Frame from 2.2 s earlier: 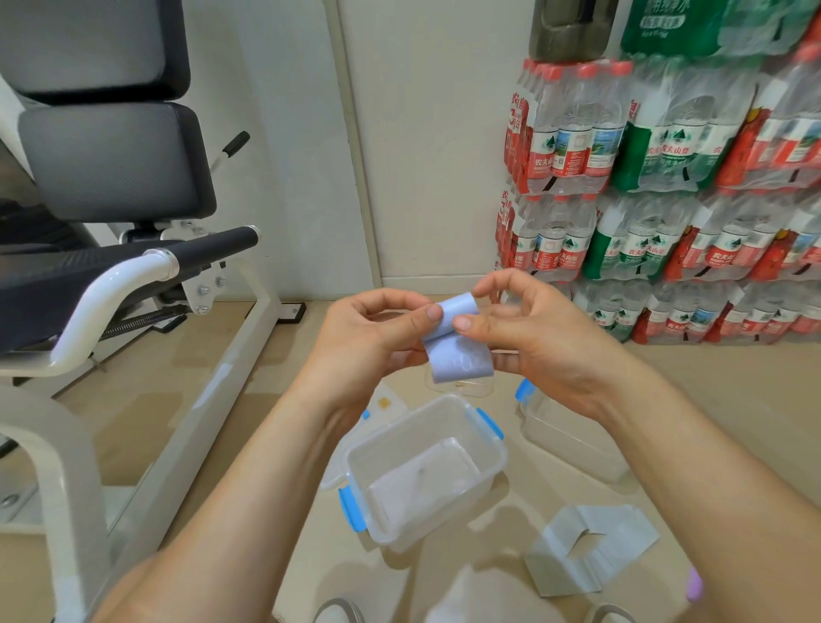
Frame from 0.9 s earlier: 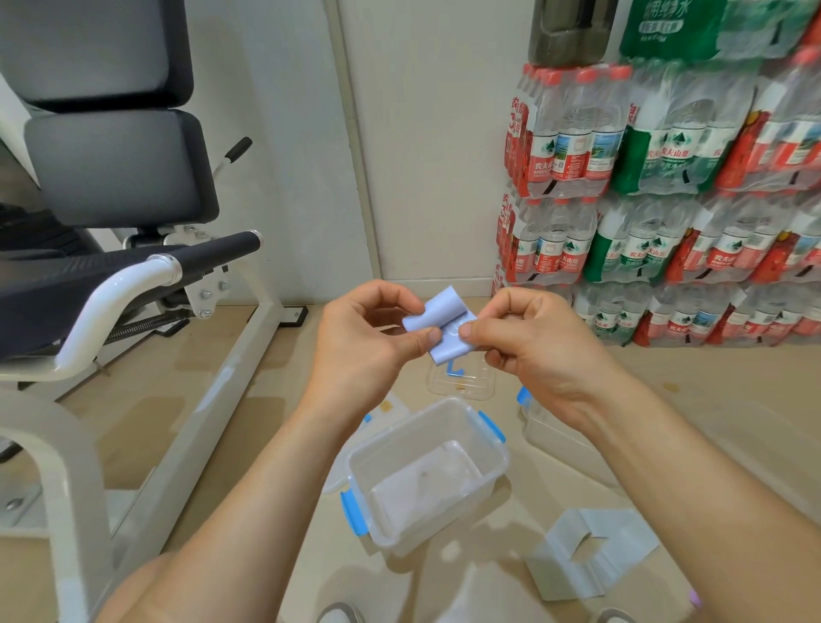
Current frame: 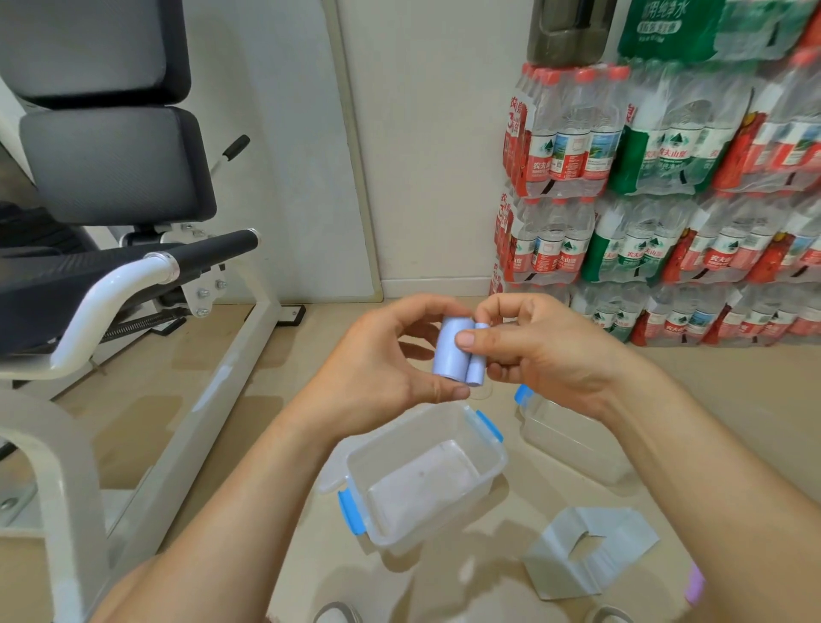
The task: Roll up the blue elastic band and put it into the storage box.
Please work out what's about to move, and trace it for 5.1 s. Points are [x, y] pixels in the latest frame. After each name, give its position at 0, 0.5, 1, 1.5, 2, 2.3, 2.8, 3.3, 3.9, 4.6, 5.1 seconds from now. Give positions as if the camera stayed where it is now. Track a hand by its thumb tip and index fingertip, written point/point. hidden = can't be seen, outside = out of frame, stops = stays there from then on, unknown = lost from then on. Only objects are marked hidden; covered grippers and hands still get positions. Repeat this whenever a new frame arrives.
blue elastic band: [455, 351] [449, 353] [452, 337] [432, 328] [457, 319] [457, 312] [490, 309] [483, 312] [697, 293] [646, 322] [492, 368]
left hand: [468, 393]/[472, 315] [453, 393]/[468, 317] [423, 372]/[449, 323] [452, 338]/[456, 305] [457, 333]/[444, 317] [457, 341]/[453, 314] [482, 318]/[463, 283] [470, 310]/[463, 294] [661, 303]/[657, 288] [629, 338]/[648, 320] [499, 388]/[495, 351]
right hand: [451, 342]/[477, 329] [459, 367]/[459, 326] [424, 352]/[445, 325] [434, 346]/[448, 304] [457, 326]/[459, 303] [442, 338]/[449, 270] [475, 316]/[479, 296] [482, 343]/[491, 303] [707, 318]/[707, 270] [640, 332]/[641, 304] [494, 379]/[493, 357]

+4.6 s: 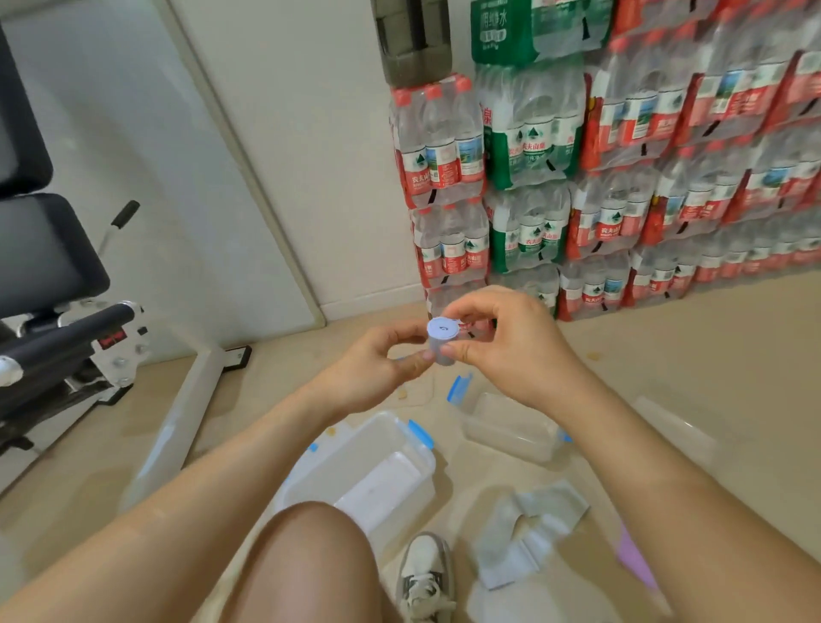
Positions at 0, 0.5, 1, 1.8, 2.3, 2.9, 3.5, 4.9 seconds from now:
blue elastic band: [443, 337] [371, 390] [321, 460] [332, 481] [323, 495] [323, 494] [323, 494] hidden
large translucent storage box with blue latches: [363, 482] [363, 482] [363, 482] [388, 474] [394, 477] [398, 477] [397, 504] [397, 504]
large translucent lid with blue handle: [314, 452] [314, 452] [314, 452] [314, 452] [314, 452] [314, 452] [276, 445] [339, 438]
left hand: [439, 352]/[456, 331] [384, 406]/[379, 371] [298, 486]/[297, 463] [302, 486]/[300, 464] [303, 486]/[301, 466] [297, 485]/[297, 467] [285, 496]/[284, 474] [300, 493]/[288, 478]
right hand: [438, 347]/[435, 321] [374, 401]/[368, 380] [326, 465]/[322, 453] [336, 480]/[332, 482] [322, 500]/[329, 504] [335, 480]/[333, 482] [316, 425]/[317, 423] [432, 424]/[430, 416]

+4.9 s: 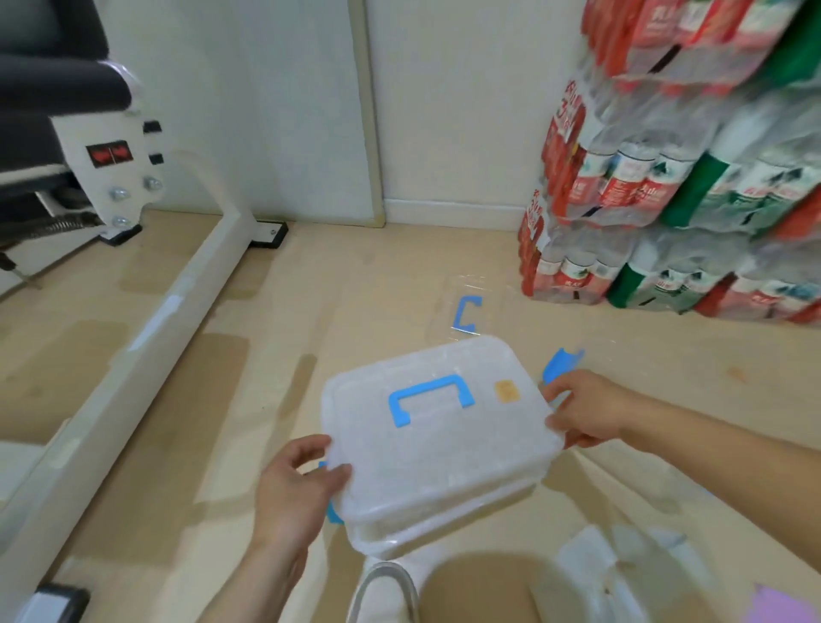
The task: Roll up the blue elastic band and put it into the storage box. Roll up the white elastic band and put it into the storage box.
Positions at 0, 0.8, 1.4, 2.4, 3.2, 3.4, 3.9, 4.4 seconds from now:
large translucent storage box with blue latches: [446, 511] [446, 511] [443, 481] [442, 474] [324, 435] [312, 423] [355, 481] [355, 481]
large translucent lid with blue handle: [439, 424] [440, 449] [439, 448] [436, 445] [322, 406] [311, 398] [308, 415] [308, 415]
left hand: [347, 469]/[333, 441] [356, 507]/[350, 475] [358, 490]/[339, 473] [352, 483]/[337, 476] [382, 491]/[416, 457] [382, 458]/[403, 431] [565, 352]/[610, 350] outside
right hand: [553, 424]/[546, 407] [530, 438]/[534, 431] [523, 419]/[531, 416] [523, 429]/[524, 420] [423, 429]/[411, 393] [423, 429]/[414, 381] [698, 456]/[673, 409] outside/[668, 589]

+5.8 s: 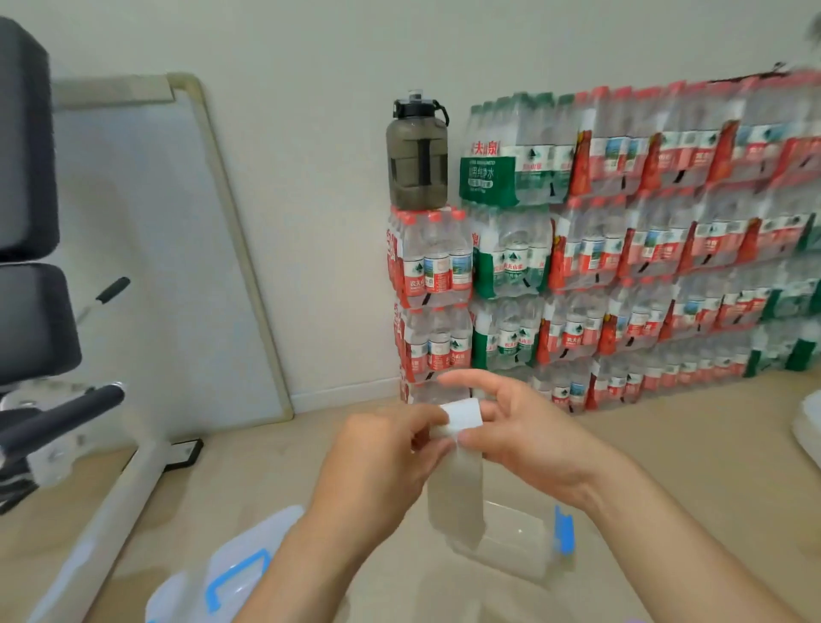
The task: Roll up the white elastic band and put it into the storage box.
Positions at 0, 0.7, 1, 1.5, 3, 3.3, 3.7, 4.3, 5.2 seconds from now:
white elastic band: [457, 443] [434, 425] [434, 425] [426, 419] [418, 470] [422, 455] [433, 463] [432, 452] [432, 455]
left hand: [450, 435]/[451, 418] [420, 399]/[425, 376] [403, 371]/[413, 372] [407, 386]/[412, 388] [399, 405]/[415, 401] [414, 405]/[417, 403] [417, 423]/[417, 405] [417, 407]/[421, 404] [428, 449]/[428, 405]
right hand: [456, 443]/[435, 382] [438, 401]/[418, 406] [433, 367]/[410, 370] [430, 387]/[417, 385] [424, 406]/[411, 396] [423, 406]/[417, 395] [427, 417]/[416, 408] [430, 404]/[422, 401] [430, 419]/[428, 383]

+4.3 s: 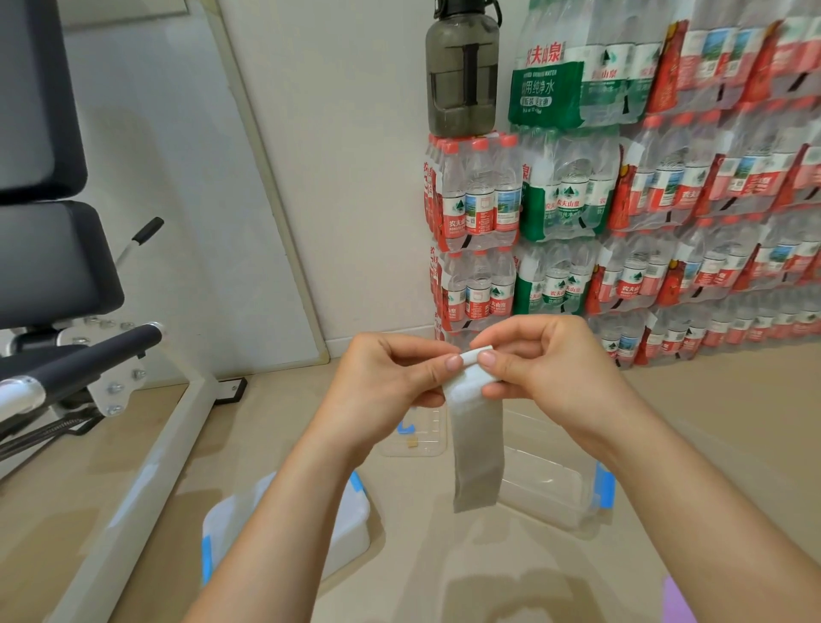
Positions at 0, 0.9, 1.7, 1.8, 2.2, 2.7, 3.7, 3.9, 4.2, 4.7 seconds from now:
white elastic band: [475, 405] [475, 409] [474, 398] [475, 397] [468, 403] [468, 402] [467, 404] [468, 414] [468, 415] [465, 387]
left hand: [463, 358]/[467, 354] [475, 405]/[478, 356] [464, 364]/[468, 349] [461, 356]/[468, 346] [453, 358]/[460, 340] [458, 368]/[461, 344] [467, 437]/[496, 351] [461, 455]/[489, 376] [464, 449]/[487, 347] [452, 351]/[460, 344]
right hand: [478, 354]/[469, 350] [478, 372]/[475, 331] [478, 359]/[472, 330] [479, 353]/[477, 332] [475, 362]/[475, 342] [474, 357]/[477, 337] [473, 376]/[481, 332] [466, 384]/[464, 346] [457, 381]/[450, 357] [463, 349]/[462, 331]

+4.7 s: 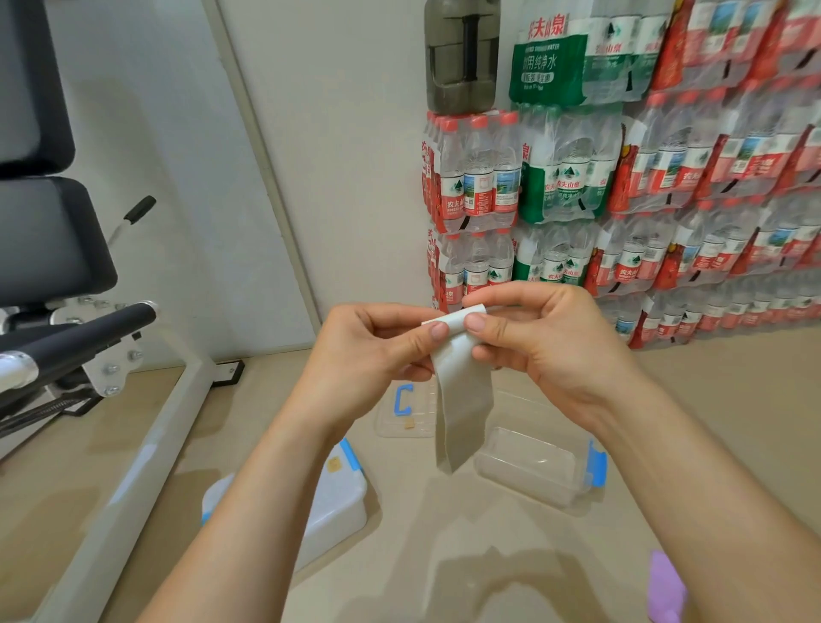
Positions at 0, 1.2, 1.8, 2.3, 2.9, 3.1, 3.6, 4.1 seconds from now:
white elastic band: [460, 362] [453, 369] [460, 372] [461, 377] [469, 403] [461, 391] [460, 372] [454, 392]
left hand: [447, 327]/[456, 320] [444, 345]/[443, 316] [451, 335]/[447, 316] [457, 354]/[449, 331] [450, 435]/[483, 361] [442, 421]/[471, 347] [470, 410]/[485, 327] [436, 425]/[468, 339]
right hand: [459, 324]/[458, 307] [467, 317]/[455, 305] [461, 316]/[457, 311] [465, 335]/[460, 321] [462, 375]/[440, 337] [456, 357]/[431, 343] [456, 349]/[441, 321] [441, 351]/[433, 333]

